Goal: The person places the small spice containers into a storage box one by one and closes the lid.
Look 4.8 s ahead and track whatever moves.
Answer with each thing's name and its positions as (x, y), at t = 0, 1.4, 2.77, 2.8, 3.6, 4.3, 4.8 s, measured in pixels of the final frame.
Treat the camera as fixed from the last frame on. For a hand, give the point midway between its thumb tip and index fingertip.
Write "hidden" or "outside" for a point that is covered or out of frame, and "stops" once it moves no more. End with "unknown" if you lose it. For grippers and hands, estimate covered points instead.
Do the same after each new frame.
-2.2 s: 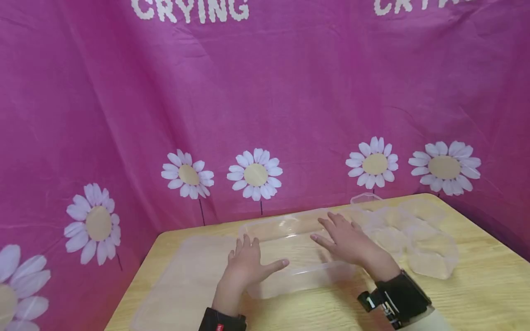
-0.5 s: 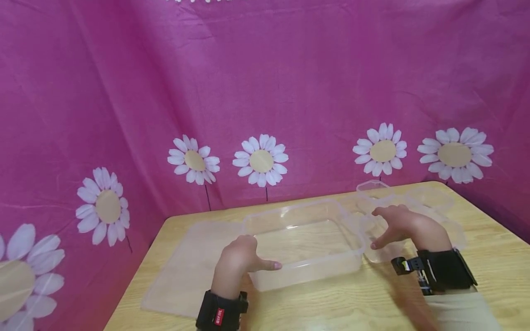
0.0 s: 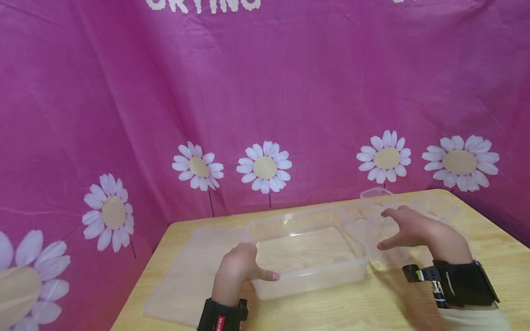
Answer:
large clear plastic storage box: (307, 251) (307, 256) (316, 260) (316, 260) (317, 257) stops
small clear spice container: (386, 234) (343, 212) (316, 219) (314, 220) (288, 226) (279, 234) (274, 242)
left hand: (270, 261) (270, 267) (276, 275) (277, 275) (275, 273) (275, 269) (276, 268)
right hand: (378, 230) (336, 204) (311, 214) (310, 214) (284, 222) (278, 232) (277, 242)

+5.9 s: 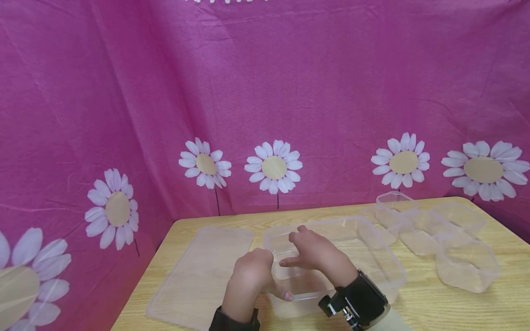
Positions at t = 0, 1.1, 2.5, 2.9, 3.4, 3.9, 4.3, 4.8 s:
large clear plastic storage box: (330, 265) (331, 265) (329, 264) (327, 263) (321, 262) (318, 257) (317, 252) (314, 249)
left hand: (283, 279) (283, 280) (283, 274) (282, 278) (279, 275) (274, 269) (272, 262) (271, 258)
right hand: (289, 252) (300, 252) (297, 250) (297, 247) (318, 227) (372, 217) (387, 215) (383, 226)

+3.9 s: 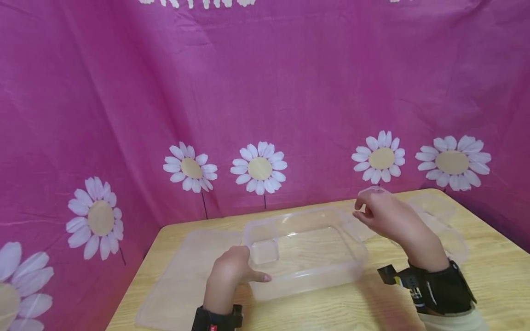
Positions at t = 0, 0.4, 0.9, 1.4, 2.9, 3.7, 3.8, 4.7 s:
large clear plastic storage box: (305, 253) (303, 248) (301, 245) stops
left hand: (262, 267) (261, 260) (259, 257) (259, 258) (255, 256) (257, 257) stops
right hand: (353, 212) (366, 209) (364, 219) (362, 225) (369, 234) stops

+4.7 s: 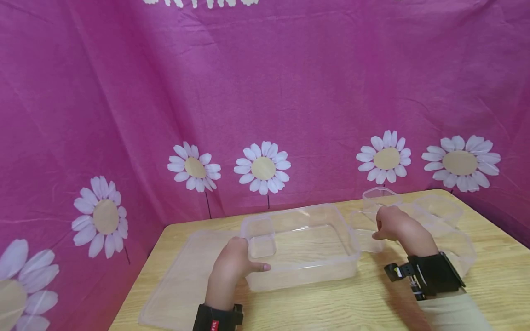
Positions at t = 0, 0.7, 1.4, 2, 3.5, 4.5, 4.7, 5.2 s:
large clear plastic storage box: (301, 247) (302, 247) (302, 247) (302, 247) (310, 246) (315, 247) stops
small clear spice container: (366, 230) (366, 229) (365, 225) (365, 213) (358, 197) (343, 197) (341, 197) (337, 197)
left hand: (263, 256) (264, 259) (265, 259) (265, 259) (272, 260) (279, 262) stops
right hand: (375, 233) (374, 233) (371, 224) (372, 212) (367, 199) (355, 201) (352, 202) (348, 202)

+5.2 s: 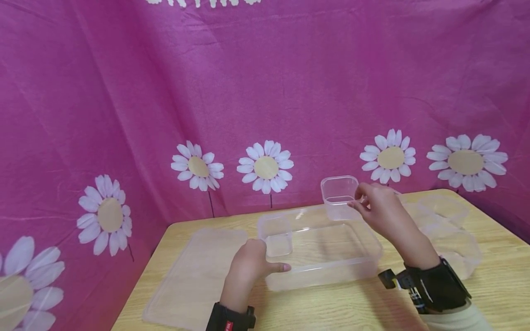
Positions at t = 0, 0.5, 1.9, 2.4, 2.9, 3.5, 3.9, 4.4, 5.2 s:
small clear spice container: (340, 197) (338, 197) (335, 198) (334, 199) (333, 200) (332, 200) (329, 202) (325, 204) (317, 212)
right hand: (351, 202) (349, 202) (347, 203) (346, 204) (346, 205) (344, 206) (342, 208) (337, 210) (329, 217)

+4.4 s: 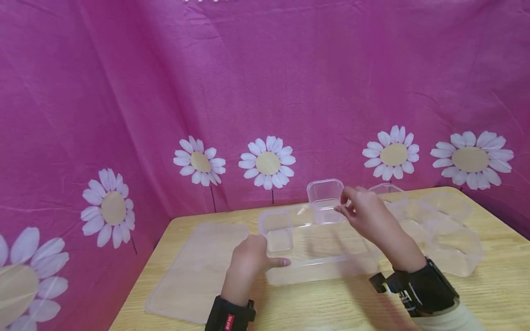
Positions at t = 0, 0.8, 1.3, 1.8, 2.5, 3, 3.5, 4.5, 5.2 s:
small clear spice container: (326, 200) (318, 209) (311, 216) (310, 218) (310, 219) (311, 221) (311, 223) stops
right hand: (338, 206) (330, 213) (323, 218) (321, 221) (321, 221) (322, 223) stops

